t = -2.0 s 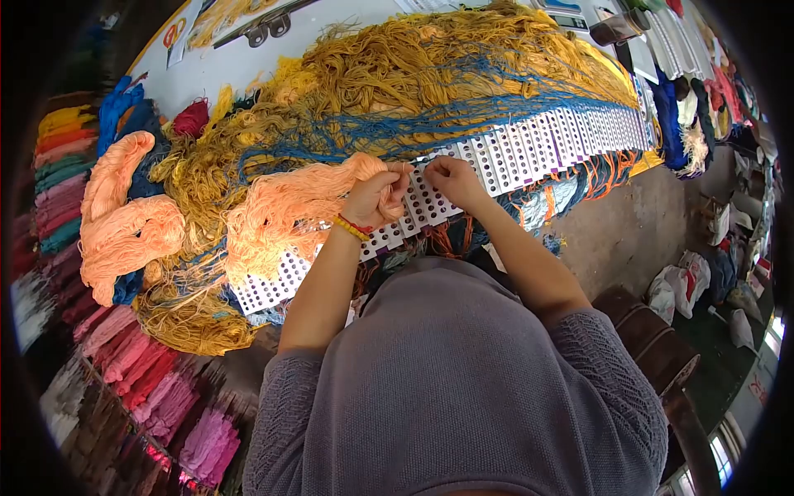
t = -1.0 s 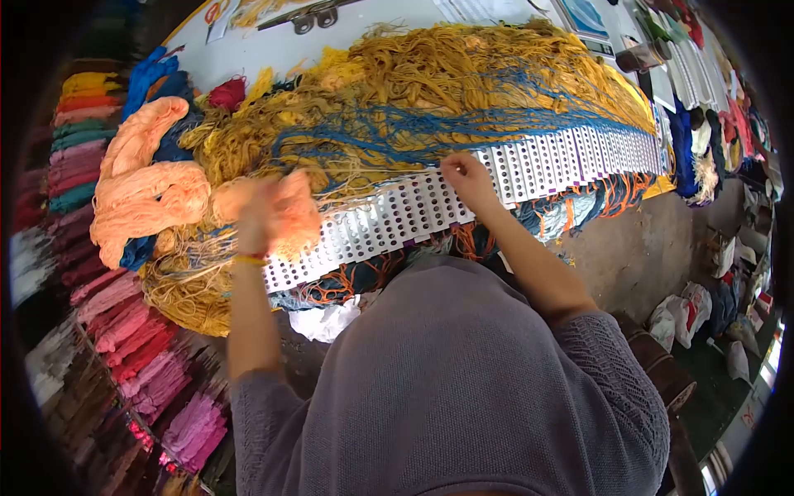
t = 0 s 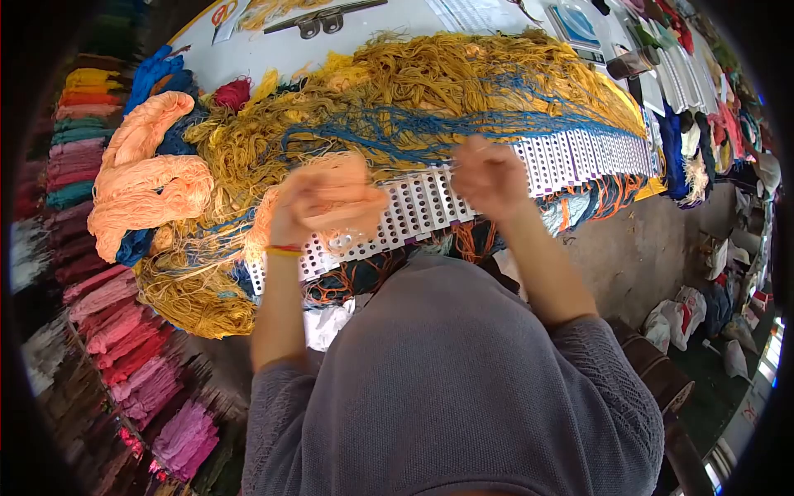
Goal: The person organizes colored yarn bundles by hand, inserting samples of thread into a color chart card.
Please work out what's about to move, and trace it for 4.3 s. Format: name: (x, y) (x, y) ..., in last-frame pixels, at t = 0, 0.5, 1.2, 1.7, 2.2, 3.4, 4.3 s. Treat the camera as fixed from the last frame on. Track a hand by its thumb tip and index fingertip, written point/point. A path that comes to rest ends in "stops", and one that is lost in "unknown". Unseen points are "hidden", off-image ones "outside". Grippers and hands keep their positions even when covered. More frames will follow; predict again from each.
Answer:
peach yarn skein: (325, 201) (287, 200) (341, 196) (341, 196) (276, 212) (241, 224) (349, 190)
left hand: (301, 179)/(313, 172) (354, 180)/(364, 180) (459, 169)/(458, 175) (462, 176)/(464, 184) (233, 192)/(244, 187) (174, 235)/(182, 230) (470, 166)/(470, 175)
right hand: (489, 150)/(487, 157) (525, 146)/(523, 141) (471, 165)/(472, 162) (477, 161)/(474, 163) (466, 165)/(469, 160) (639, 132)/(639, 135) (484, 165)/(486, 163)

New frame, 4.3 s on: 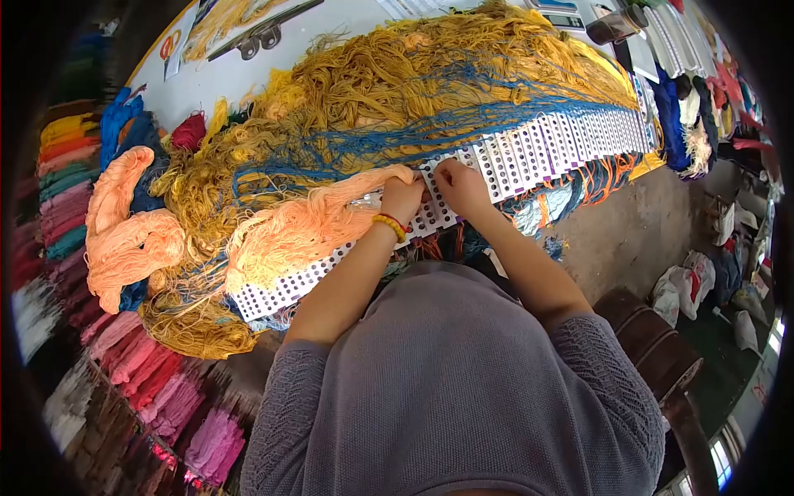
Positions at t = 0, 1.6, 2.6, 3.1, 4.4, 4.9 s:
peach yarn skein: (300, 226) (232, 245) (250, 245) (304, 216) (279, 230) (275, 244)
left hand: (424, 178)/(425, 187) (239, 223)/(259, 210) (188, 260)/(193, 261) (431, 172)/(435, 177) (233, 219)/(243, 209) (340, 196)/(378, 190)
right hand: (438, 176)/(441, 173) (401, 196)/(404, 184) (618, 115)/(616, 122) (462, 160)/(462, 155) (445, 167)/(449, 157) (369, 218)/(370, 217)

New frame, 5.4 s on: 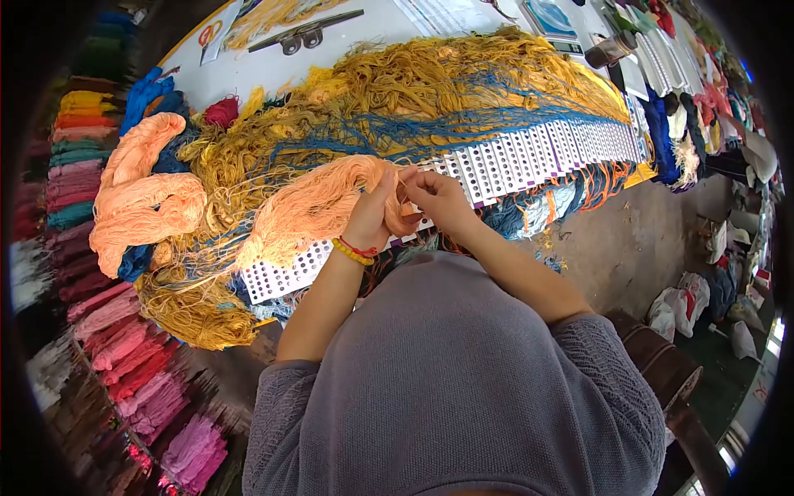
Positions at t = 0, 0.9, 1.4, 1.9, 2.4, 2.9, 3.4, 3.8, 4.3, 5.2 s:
peach yarn skein: (313, 203) (354, 186) (360, 188) (370, 182) (305, 208) (407, 167) (414, 168) (401, 176) (314, 199) (381, 169)
left hand: (389, 169)/(416, 170) (465, 156)/(466, 157) (473, 154)/(473, 158) (486, 156)/(486, 160) (282, 197)/(279, 196) (487, 127)/(502, 133) (497, 139)/(508, 138) (455, 139)/(467, 139) (352, 177)/(347, 170) (484, 149)/(483, 153)
right hand: (408, 190)/(408, 195) (501, 142)/(499, 141) (483, 148)/(485, 146) (488, 151)/(487, 152) (483, 153)/(481, 148) (501, 153)/(497, 151) (501, 157)/(497, 163) (524, 148)/(520, 153) (620, 94)/(613, 95) (500, 149)/(500, 148)

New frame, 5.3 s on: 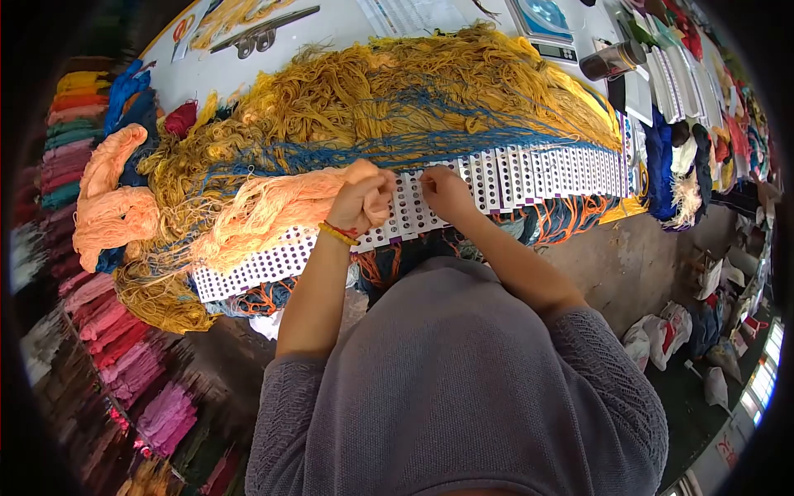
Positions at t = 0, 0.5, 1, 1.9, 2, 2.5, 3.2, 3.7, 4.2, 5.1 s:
peach yarn skein: (280, 208) (268, 211) (284, 214) (286, 216) (286, 215) (246, 226) (294, 206) (296, 203) (289, 211) (287, 217)
left hand: (390, 180)/(396, 186) (226, 183)/(238, 181) (384, 177)/(415, 183) (385, 182)/(413, 186) (387, 183)/(414, 187) (182, 233)/(191, 229) (421, 178)/(425, 177) (415, 178)/(418, 181) (330, 168)/(339, 168) (384, 181)/(414, 178)
right hand: (424, 184)/(425, 181) (422, 185)/(425, 172) (397, 207)/(399, 208) (398, 218)/(403, 216) (400, 217)/(403, 214) (691, 150)/(688, 154) (435, 171)/(437, 170) (437, 176)/(438, 172) (440, 178)/(444, 172) (399, 209)/(399, 206)

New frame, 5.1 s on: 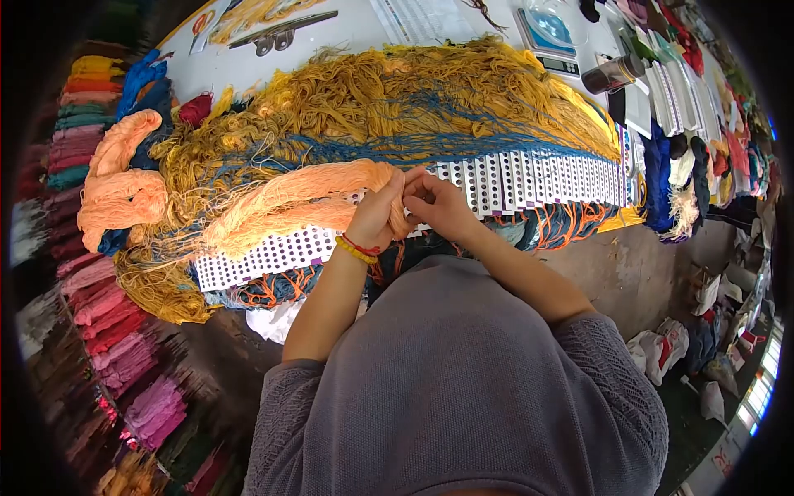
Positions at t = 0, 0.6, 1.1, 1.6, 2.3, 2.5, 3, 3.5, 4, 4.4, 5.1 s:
peach yarn skein: (300, 201) (298, 201) (260, 205) (314, 192) (318, 188) (308, 193) (302, 185) (302, 196) (252, 198) (322, 188) (336, 179)
left hand: (395, 172)/(422, 172) (390, 176)/(403, 177) (317, 190)/(324, 181) (441, 174)/(440, 172) (451, 180)/(453, 180) (385, 156)/(392, 157) (396, 179)/(413, 182) (386, 175)/(397, 177) (291, 183)/(301, 181) (453, 169)/(455, 171) (447, 154)/(456, 152)
right hand: (407, 201)/(407, 199) (428, 179)/(425, 184) (584, 137)/(584, 133) (454, 171)/(457, 168) (459, 168)/(458, 170) (455, 176)/(460, 168) (412, 194)/(412, 194) (438, 179)/(431, 182) (579, 145)/(573, 143) (469, 167)/(470, 165) (465, 173)/(468, 169)

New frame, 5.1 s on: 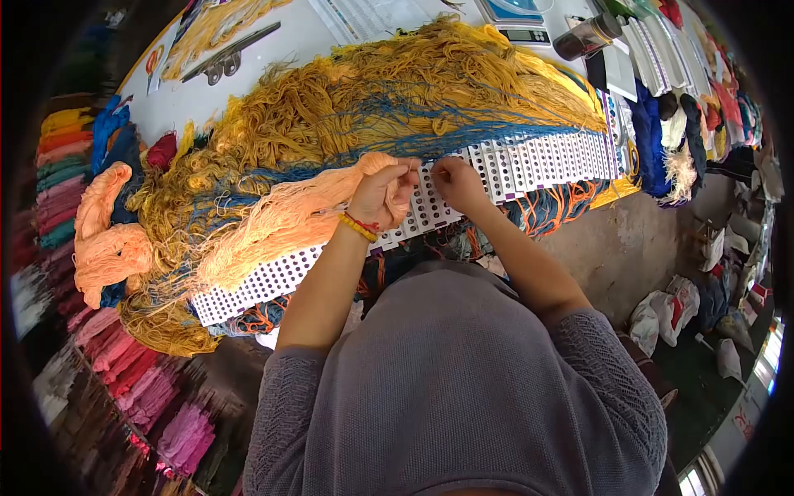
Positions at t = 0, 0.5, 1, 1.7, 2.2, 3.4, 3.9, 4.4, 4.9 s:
peach yarn skein: (293, 216) (270, 220) (221, 238) (222, 245) (341, 218) (290, 268) (271, 263) (249, 231) (305, 203)
left hand: (403, 165)/(414, 161) (227, 198)/(232, 185) (255, 230)/(257, 233) (194, 244)/(196, 254) (414, 135)/(437, 139) (344, 198)/(395, 184) (347, 194)/(388, 186) (183, 250)/(188, 252) (426, 175)/(428, 178)
right hand: (433, 176)/(436, 171) (434, 183)/(438, 175) (446, 127)/(433, 111) (521, 161)/(521, 145) (611, 127)/(574, 113) (496, 466)/(465, 457) (395, 228)/(396, 221) (628, 108)/(625, 117) (454, 165)/(453, 164)

